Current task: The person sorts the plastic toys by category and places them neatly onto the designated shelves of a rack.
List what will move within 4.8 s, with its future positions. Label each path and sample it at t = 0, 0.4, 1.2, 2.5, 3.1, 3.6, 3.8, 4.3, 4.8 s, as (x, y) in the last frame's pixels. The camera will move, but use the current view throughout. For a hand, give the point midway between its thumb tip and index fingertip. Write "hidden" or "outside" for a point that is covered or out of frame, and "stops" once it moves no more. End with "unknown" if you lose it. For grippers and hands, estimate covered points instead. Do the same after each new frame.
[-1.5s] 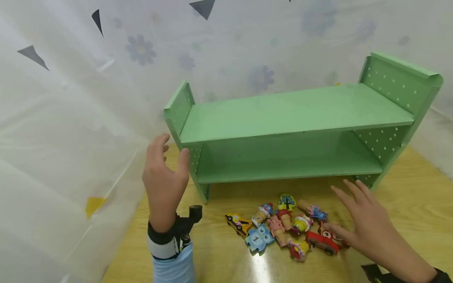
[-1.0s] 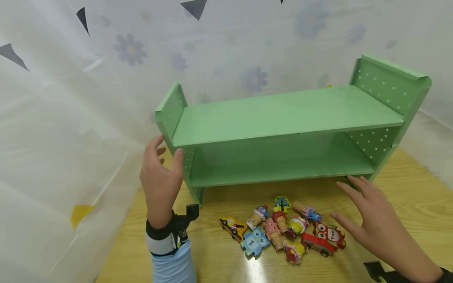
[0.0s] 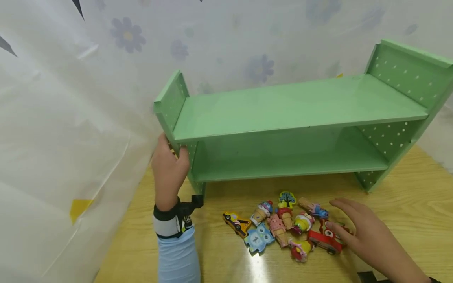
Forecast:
red owl toy: (338, 231) (338, 231) (337, 234) (342, 235) (340, 202) (304, 171) (284, 165) (248, 163) (220, 163)
right hand: (330, 213) (328, 220) (341, 235) (344, 233) (339, 199) (305, 171) (285, 164) (250, 158) (222, 158)

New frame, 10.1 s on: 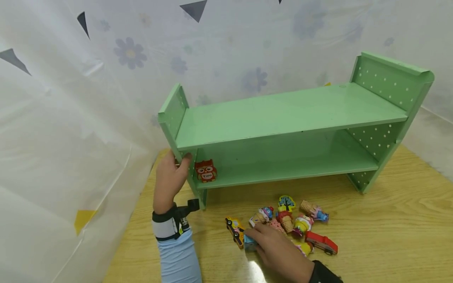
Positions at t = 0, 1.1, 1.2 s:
blue owl toy: (250, 242) (252, 191) (250, 187)
right hand: (251, 241) (252, 190) (250, 185)

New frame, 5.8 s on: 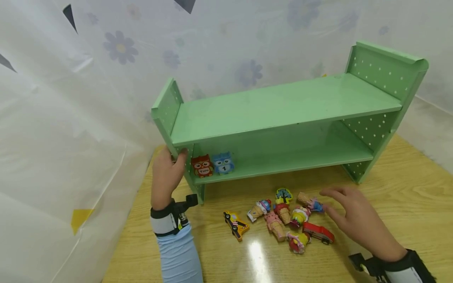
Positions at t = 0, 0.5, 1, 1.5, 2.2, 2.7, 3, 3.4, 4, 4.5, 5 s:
red toy ambulance: (319, 233) (319, 233) (319, 233) (318, 230) (323, 224) (311, 194) (288, 180) (266, 167) (251, 160) (246, 163) (246, 164)
right hand: (323, 201) (319, 211) (320, 220) (318, 228) (326, 226) (314, 195) (293, 180) (272, 167) (253, 157) (250, 158) (250, 159)

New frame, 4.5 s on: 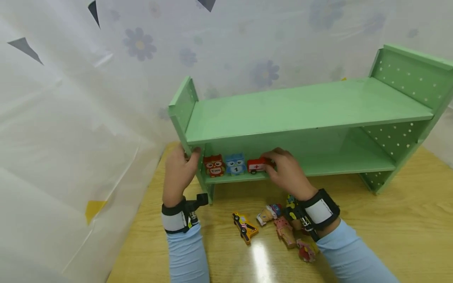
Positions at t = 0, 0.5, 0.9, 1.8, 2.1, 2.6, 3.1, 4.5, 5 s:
right hand: (263, 161) (263, 161) (280, 163) (260, 210) (250, 220) (246, 222) (247, 228) stops

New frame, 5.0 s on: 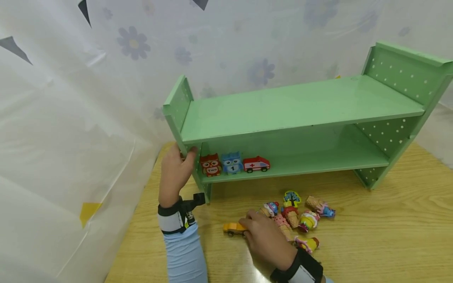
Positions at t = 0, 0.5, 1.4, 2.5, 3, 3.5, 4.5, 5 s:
yellow toy tow truck: (236, 229) (251, 203) (294, 159) (287, 160) stops
right hand: (243, 229) (259, 203) (303, 157) (294, 155) (300, 154) (326, 165) (310, 196) (298, 192)

